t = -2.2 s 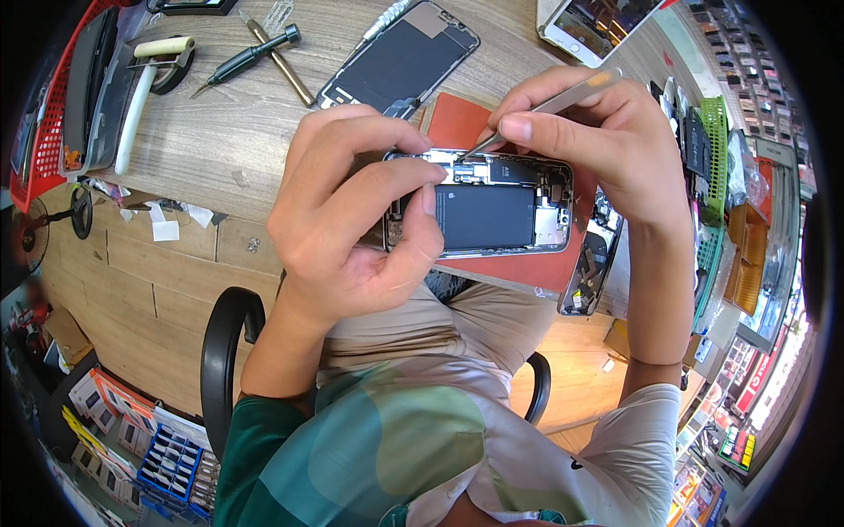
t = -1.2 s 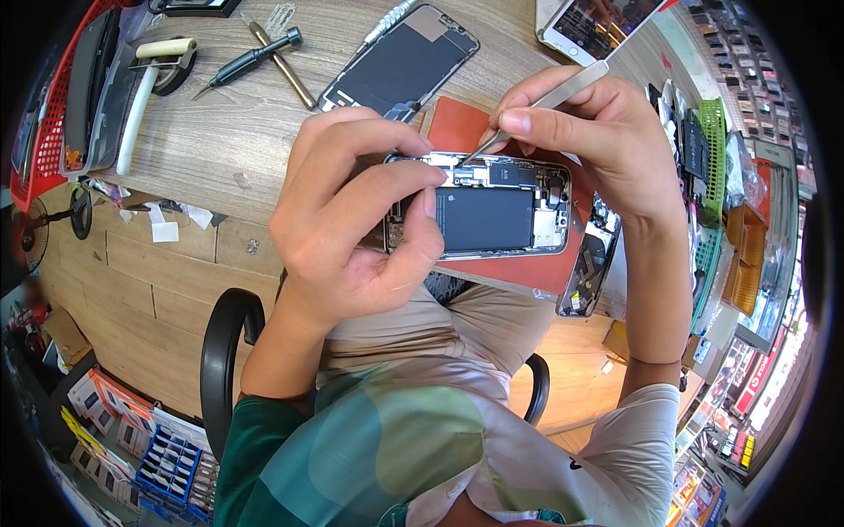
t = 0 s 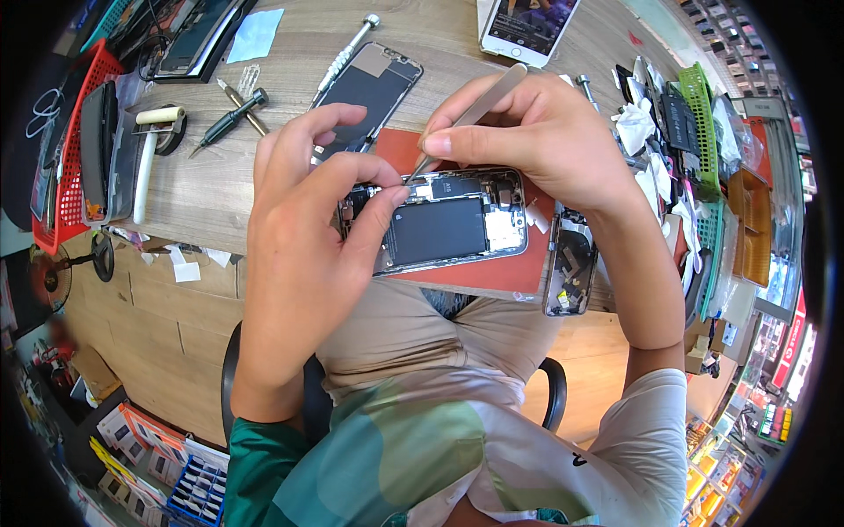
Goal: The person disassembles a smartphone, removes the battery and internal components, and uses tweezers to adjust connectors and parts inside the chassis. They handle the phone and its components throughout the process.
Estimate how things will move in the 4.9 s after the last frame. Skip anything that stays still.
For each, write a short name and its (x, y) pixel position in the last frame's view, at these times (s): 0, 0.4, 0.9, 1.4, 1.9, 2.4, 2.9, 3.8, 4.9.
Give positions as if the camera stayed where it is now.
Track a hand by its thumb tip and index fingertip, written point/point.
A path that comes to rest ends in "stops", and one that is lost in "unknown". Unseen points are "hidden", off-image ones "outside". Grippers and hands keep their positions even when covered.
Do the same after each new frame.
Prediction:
metal tweezers: (467, 119) (555, 143) (666, 279) (655, 290) (654, 290) (655, 290) (654, 290) (619, 282) (619, 282)
tiny dark phone part: hidden hidden hidden (382, 166) (417, 143) stops
left hand: (385, 195)/(382, 177) (381, 187)/(381, 175) (374, 183)/(376, 168) (356, 170)/(351, 163) (391, 131)/(378, 127) (392, 134)/(380, 112) (392, 133)/(381, 109) (335, 197)/(317, 158) (333, 200)/(332, 185)
right hand: (433, 144)/(430, 144) (504, 153)/(497, 147) (648, 272)/(645, 254) (642, 285)/(641, 269) (638, 284)/(637, 268) (639, 285)/(637, 269) (638, 282)/(636, 266) (611, 276)/(608, 248) (577, 92)/(590, 97)

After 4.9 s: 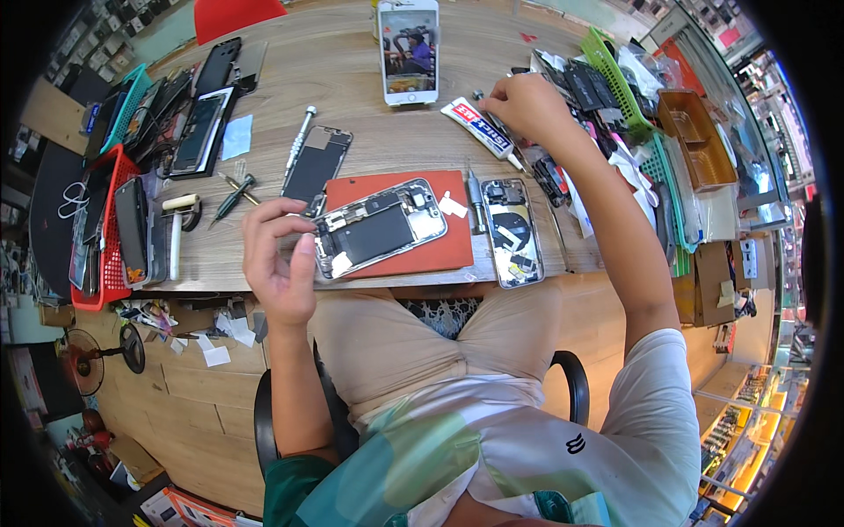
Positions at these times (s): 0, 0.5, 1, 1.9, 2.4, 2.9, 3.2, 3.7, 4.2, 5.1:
open smartphone chassis with battery: (376, 229) (378, 230) (379, 227) (370, 237) (368, 233) (361, 242) (361, 237) (366, 232) (361, 233) (370, 229)
gray precision screwdriver: (493, 116) (516, 84) (482, 104) (366, 183) (360, 181) (350, 192) (344, 198) (356, 183) (363, 181) (383, 163)
left hand: (308, 238)/(306, 228) (326, 241)/(323, 232) (335, 245)/(328, 230) (335, 255)/(343, 235) (338, 250)/(343, 233) (338, 250)/(341, 233) (339, 251)/(341, 232) (336, 251)/(341, 231) (319, 243)/(318, 192) (328, 241)/(328, 173)
right hand: (483, 106)/(499, 105) (502, 65)/(515, 67) (472, 87)/(469, 65) (353, 199)/(348, 171) (347, 200)/(345, 173) (340, 209)/(335, 186) (355, 209)/(342, 181) (358, 204)/(349, 170) (363, 199)/(356, 168) (378, 179)/(384, 147)

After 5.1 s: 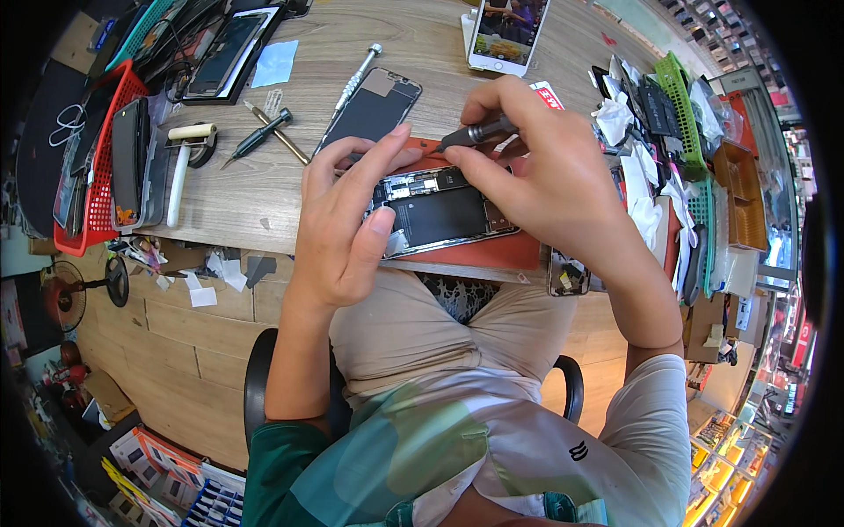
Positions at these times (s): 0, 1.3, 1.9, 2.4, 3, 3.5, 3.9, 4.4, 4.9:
metal tweezers: hidden (599, 250) (636, 244) (553, 157) (480, 163) (478, 164) (473, 160) (456, 146) (477, 160)
gray precision screwdriver: (472, 134) (619, 227) (603, 222) stops
left hand: (388, 213)/(394, 128) (398, 243)/(408, 195) (408, 246)/(413, 196) (402, 244)/(415, 198) (404, 255)/(420, 206) (409, 258)/(419, 177) (361, 237)/(369, 180) (386, 230)/(390, 201) (387, 229)/(390, 204)
right hand: (461, 150)/(477, 116) (611, 243)/(614, 235) (642, 226)/(644, 223) (555, 173)/(547, 148) (505, 170)/(494, 151) (499, 172)/(486, 156) (500, 167)/(482, 148) (484, 160)/(457, 139) (506, 167)/(481, 147)

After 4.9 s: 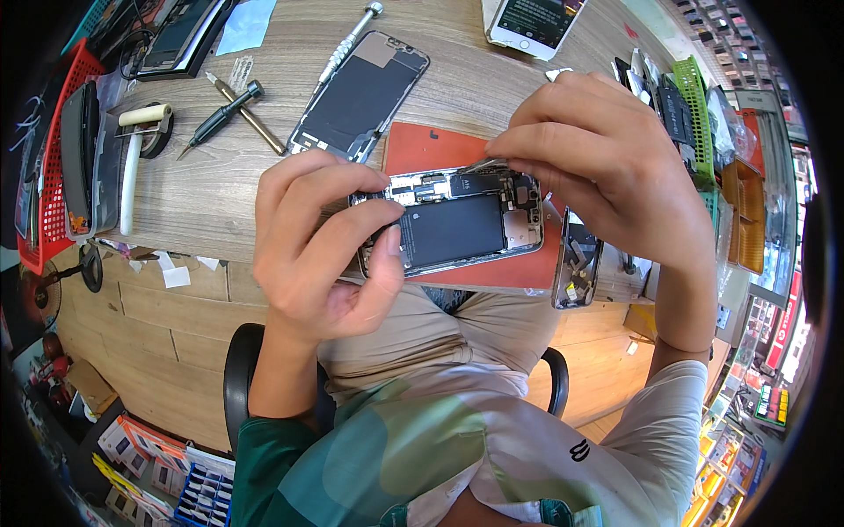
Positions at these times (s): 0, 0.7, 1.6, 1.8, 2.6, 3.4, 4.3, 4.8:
metal tweezers: (502, 161) (501, 156) (570, 157) (556, 161) (452, 152) (441, 154) (440, 158) (448, 141)
left hand: (382, 237)/(390, 210) (382, 229)/(392, 206) (391, 241)/(426, 201) (390, 242)/(432, 207) (410, 248)/(430, 211) (409, 248)/(424, 213) (402, 247)/(430, 210) (401, 245)/(431, 213)
right hand: (535, 172)/(510, 147) (511, 159)/(506, 150) (566, 181)/(549, 145) (542, 180)/(528, 149) (493, 175)/(461, 139) (490, 185)/(471, 142) (490, 178)/(466, 143) (470, 155)/(456, 136)

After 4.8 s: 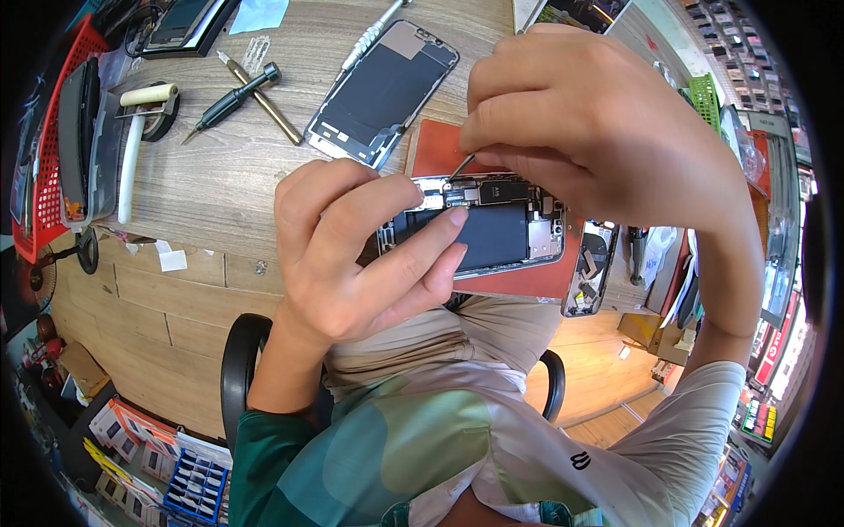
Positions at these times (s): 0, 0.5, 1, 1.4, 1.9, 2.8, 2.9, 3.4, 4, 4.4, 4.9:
metal tweezers: (481, 145) (482, 143) (488, 137) (494, 130) (462, 169) (491, 122) (490, 120) (497, 118) (483, 147) stops
left hand: (418, 246)/(455, 217) (422, 243)/(439, 218) (417, 242)/(440, 215) (414, 240)/(439, 210) (407, 241)/(435, 211) (402, 236)/(431, 206) (403, 237)/(433, 209) (401, 231)/(431, 202) (392, 228)/(427, 197) (397, 231)/(428, 199) (385, 227)/(427, 195)
right hand: (501, 161)/(491, 141) (494, 159)/(490, 140) (493, 158)/(489, 141) (492, 156)/(489, 141) (508, 173)/(489, 155) (481, 147)/(479, 136) (480, 148)/(478, 137) (494, 143)/(485, 117) (471, 174)/(464, 149) (474, 168)/(462, 147) (464, 171)/(456, 146)

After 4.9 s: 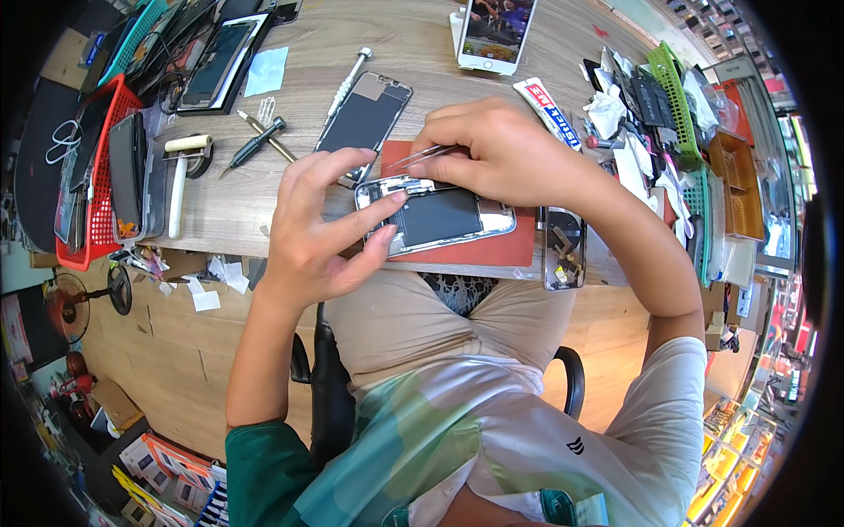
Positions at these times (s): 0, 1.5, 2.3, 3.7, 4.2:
metal tweezers: (435, 152) (617, 266) (474, 259) (515, 268) (526, 257)
left hand: (373, 227)/(398, 197) (386, 207)/(397, 185) (384, 196)/(380, 139) (385, 199)/(382, 142) (382, 194)/(378, 136)
right hand: (421, 173)/(417, 158) (602, 241)/(609, 231) (464, 245)/(484, 196) (465, 274)/(471, 201) (483, 263)/(471, 202)

